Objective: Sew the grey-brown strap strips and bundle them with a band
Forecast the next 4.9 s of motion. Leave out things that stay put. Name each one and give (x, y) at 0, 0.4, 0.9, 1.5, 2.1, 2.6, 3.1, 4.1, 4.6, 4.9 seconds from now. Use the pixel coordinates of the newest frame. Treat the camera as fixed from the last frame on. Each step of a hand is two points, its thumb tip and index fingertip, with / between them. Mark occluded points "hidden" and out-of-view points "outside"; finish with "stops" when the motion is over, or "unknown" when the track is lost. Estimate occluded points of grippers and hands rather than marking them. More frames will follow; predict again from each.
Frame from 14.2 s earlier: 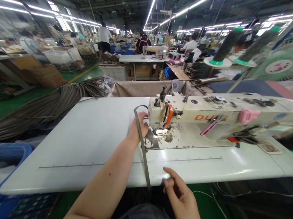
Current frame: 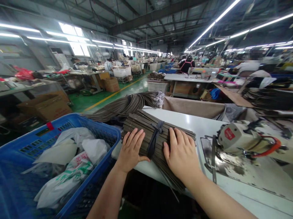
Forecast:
bundle of grey-brown strips tied with a dark band: (157, 141) (156, 143) (158, 127) (159, 123) (159, 121) (159, 123) stops
left hand: (151, 159)/(144, 134) (148, 163)/(138, 146) (152, 141)/(145, 126) (149, 126)/(148, 117) (159, 128)/(156, 135) (164, 129)/(165, 131) (154, 120)/(158, 116) (157, 121)/(161, 119) (159, 122)/(159, 115) (160, 124)/(159, 119)
right hand: (166, 140)/(170, 128) (156, 172)/(164, 141) (163, 145)/(166, 123) (164, 143)/(165, 125) (163, 143)/(165, 125) (166, 121)/(163, 121) (166, 119)/(163, 119) (165, 118)/(163, 119) (162, 116)/(160, 117) (164, 119)/(160, 120)

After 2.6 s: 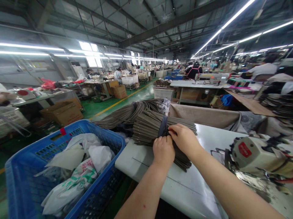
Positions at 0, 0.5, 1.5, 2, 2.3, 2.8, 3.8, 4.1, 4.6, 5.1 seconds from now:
left hand: (169, 139)/(170, 141) (158, 129)/(162, 125) (161, 131)/(165, 128) (163, 131)/(163, 124) (164, 134)/(164, 129) (163, 133)/(163, 128) (160, 130)/(163, 131) (165, 127)/(163, 124) (165, 131)/(163, 128) (162, 130)/(164, 128)
right hand: (171, 131)/(168, 131) (170, 129)/(168, 128) (170, 128)/(168, 129) (167, 126)/(165, 126) (168, 129)/(165, 130) (170, 131)/(166, 128) (169, 130)/(165, 125) (169, 129)/(165, 125) (170, 127)/(167, 127) (170, 127)/(168, 128)

